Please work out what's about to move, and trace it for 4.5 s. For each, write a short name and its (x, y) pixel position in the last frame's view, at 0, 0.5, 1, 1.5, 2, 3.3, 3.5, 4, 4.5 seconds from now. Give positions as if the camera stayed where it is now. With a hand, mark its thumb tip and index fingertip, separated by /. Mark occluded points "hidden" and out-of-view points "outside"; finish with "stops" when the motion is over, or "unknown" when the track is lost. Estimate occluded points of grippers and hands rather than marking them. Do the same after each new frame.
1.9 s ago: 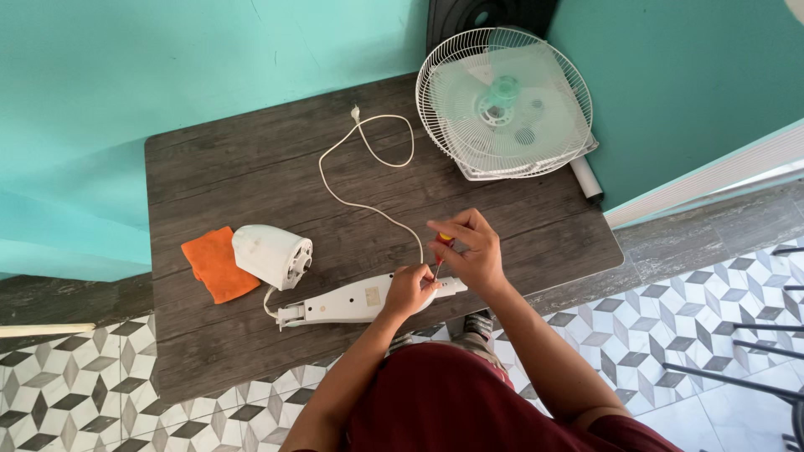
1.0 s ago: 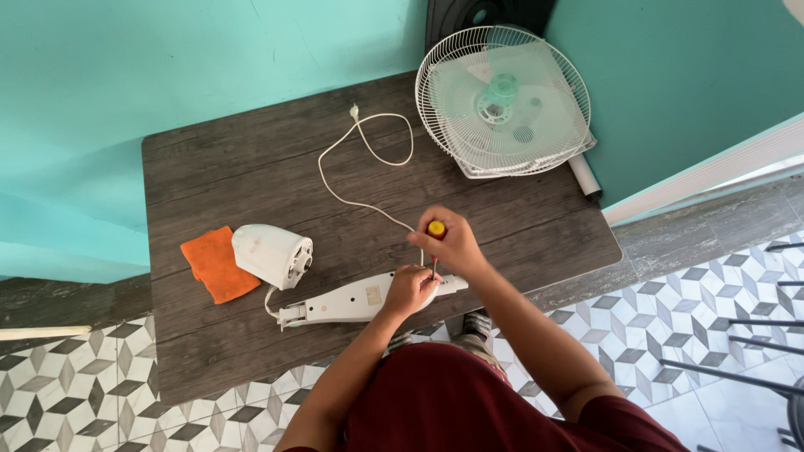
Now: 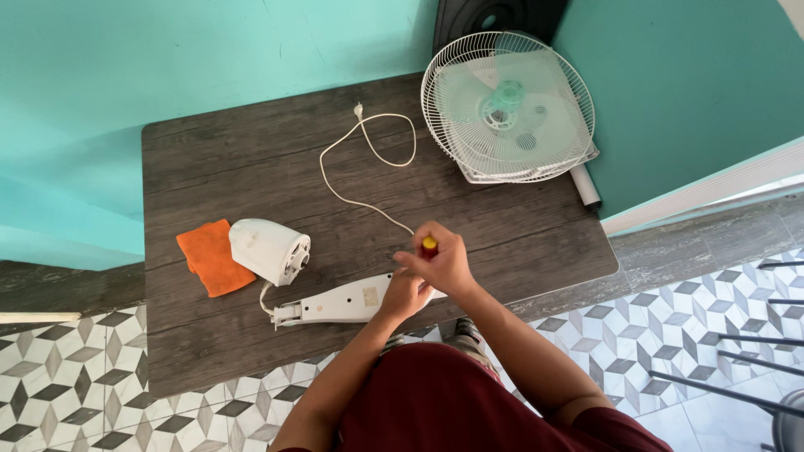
right hand: (399, 256)/(420, 250) (409, 252)/(420, 222) (406, 252)/(416, 249) (404, 259)/(428, 257) (406, 255)/(421, 241) (399, 285)/(415, 253) (408, 262)/(423, 258) (418, 255)/(429, 244) (418, 272)/(423, 235)

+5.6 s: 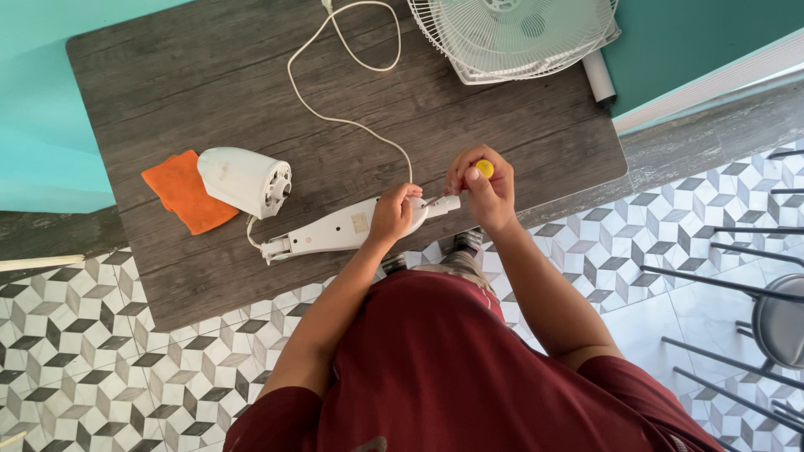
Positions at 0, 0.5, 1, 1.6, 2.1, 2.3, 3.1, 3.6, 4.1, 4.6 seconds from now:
red and yellow screwdriver: (472, 176) (471, 179) (447, 176) (431, 178) (447, 188) (449, 184) (449, 183) (442, 177) (473, 183) (482, 189)
white fan stand column: (357, 226) (357, 229) (356, 233) (355, 231) (351, 234) (352, 235) (351, 234) (355, 239) (358, 246) (360, 247)
left hand: (404, 199)/(418, 191) (406, 202)/(418, 195) (415, 209)/(423, 199) (427, 213)/(425, 209) (427, 210)/(423, 207) (427, 211)/(424, 207) (427, 208)/(423, 205) (424, 213)/(420, 208) (406, 209)/(412, 206) (368, 272)/(358, 216)
right hand: (471, 171)/(462, 176) (467, 175)/(458, 181) (447, 168)/(437, 160) (431, 175)/(421, 155) (445, 195)/(446, 165) (453, 188)/(447, 165) (456, 172)/(453, 156) (451, 177)/(441, 150) (484, 177)/(480, 157) (498, 182)/(495, 170)

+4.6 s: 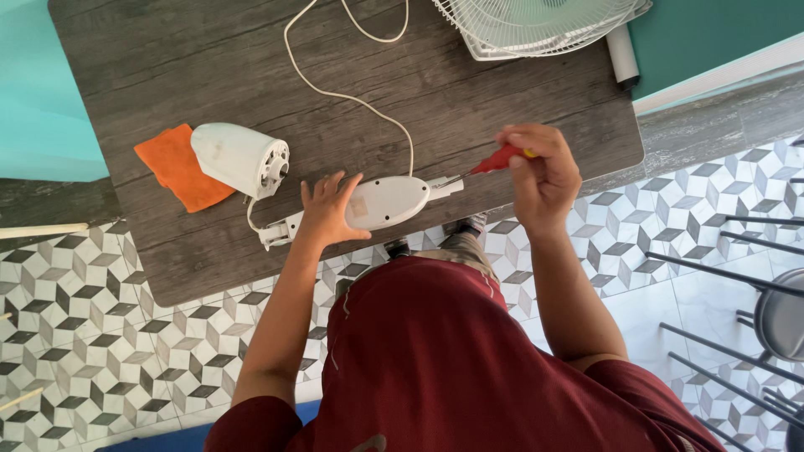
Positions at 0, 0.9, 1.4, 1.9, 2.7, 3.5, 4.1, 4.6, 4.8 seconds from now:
red and yellow screwdriver: (496, 161) (469, 174) (462, 184) (452, 193) (432, 198) (448, 186) (453, 176) (457, 169) (461, 166)
white fan stand column: (359, 210) (392, 195) (393, 197) (393, 196) (393, 196) (397, 187) (391, 185) (393, 175) (394, 173)
left hand: (367, 236)/(358, 176) (404, 219)/(385, 171) (404, 220)/(387, 173) (404, 221)/(386, 172) (403, 222)/(386, 173) (410, 214)/(388, 164) (429, 205)/(423, 164) (427, 193)/(434, 178) (429, 191)/(435, 179)
right hand: (515, 153)/(514, 140) (505, 177)/(492, 181) (497, 188)/(482, 193) (457, 197)/(448, 199) (431, 206)/(425, 191) (431, 191)/(432, 173) (460, 177)/(449, 171) (462, 177)/(458, 154) (475, 176)/(459, 158)

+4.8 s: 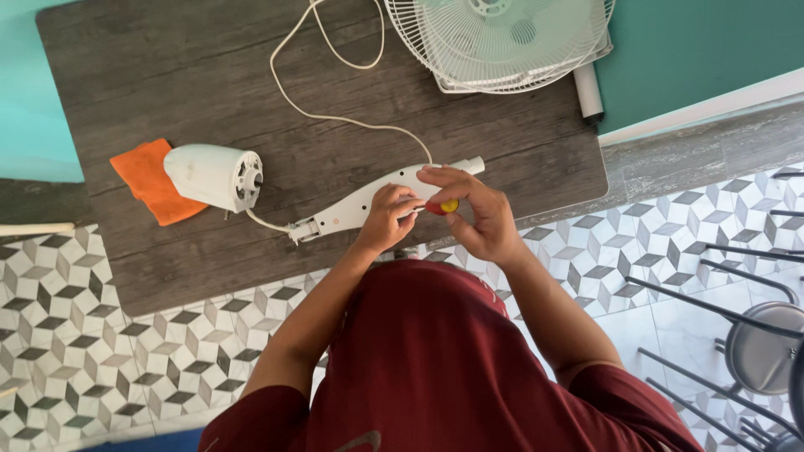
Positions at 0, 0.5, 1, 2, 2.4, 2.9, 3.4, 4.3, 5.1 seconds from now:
red and yellow screwdriver: (437, 206) (432, 211) (448, 219) (439, 206) (431, 218) (430, 219) (434, 218) (438, 227) (431, 230)
left hand: (415, 218)/(421, 207) (421, 209)/(416, 205) (422, 209)/(419, 205) (421, 205)/(415, 201) (424, 203)/(416, 195) (423, 203)/(414, 194) (421, 199)/(414, 193) (420, 200)/(420, 194) (420, 200)/(419, 178)
right hand: (452, 215)/(434, 200) (430, 223)/(436, 200) (433, 223)/(438, 208) (433, 208)/(440, 192) (443, 203)/(428, 194) (440, 190)/(423, 210) (424, 216)/(434, 204) (405, 247)/(435, 240) (412, 265)/(434, 239)

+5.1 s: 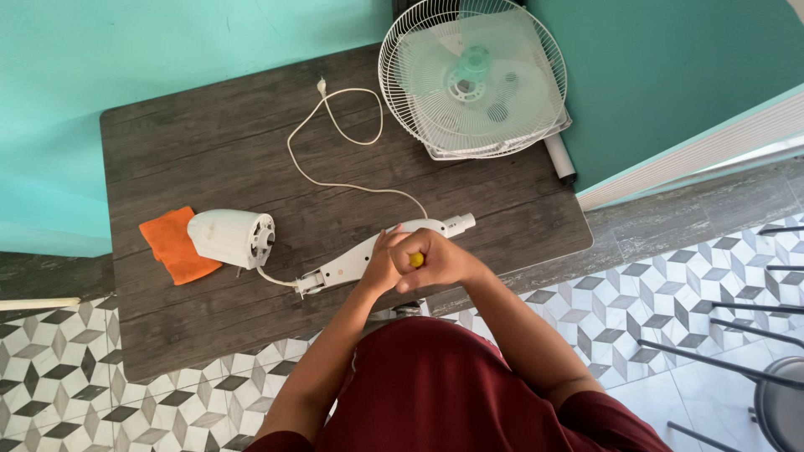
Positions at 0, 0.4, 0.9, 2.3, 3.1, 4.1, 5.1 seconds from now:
red and yellow screwdriver: (416, 260) (411, 247) (407, 247) (411, 239) (419, 230) (424, 250) (437, 257)
left hand: (418, 258)/(417, 240) (420, 254)/(417, 237) (421, 255)/(419, 244) (420, 253)/(412, 248) (423, 255)/(410, 254) (431, 260)/(425, 246) (432, 264)/(432, 251)
right hand: (399, 289)/(420, 270) (396, 299)/(393, 245) (389, 286)/(401, 259) (389, 264)/(402, 246) (396, 261)/(407, 215) (395, 275)/(410, 255) (414, 265)/(421, 262)

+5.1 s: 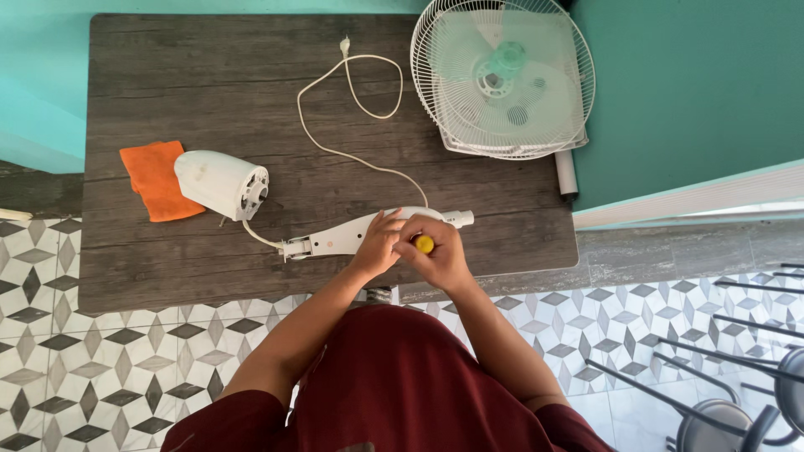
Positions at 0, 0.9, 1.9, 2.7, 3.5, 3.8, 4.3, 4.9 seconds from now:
red and yellow screwdriver: (422, 244) (426, 239) (425, 246) (437, 253) (423, 240) (430, 244) (425, 242) (450, 242)
left hand: (407, 248)/(411, 235) (410, 249)/(401, 244) (403, 249)/(404, 237) (408, 251)/(402, 248) (410, 252)/(405, 246) (413, 252)/(402, 249) (412, 251)/(409, 244) (412, 257)/(413, 242)
right hand: (397, 247)/(405, 246) (411, 255)/(421, 226) (398, 254)/(413, 255) (423, 250)/(422, 258) (436, 232)/(418, 223) (400, 267)/(426, 231) (405, 260)/(415, 238) (430, 244)/(438, 233)

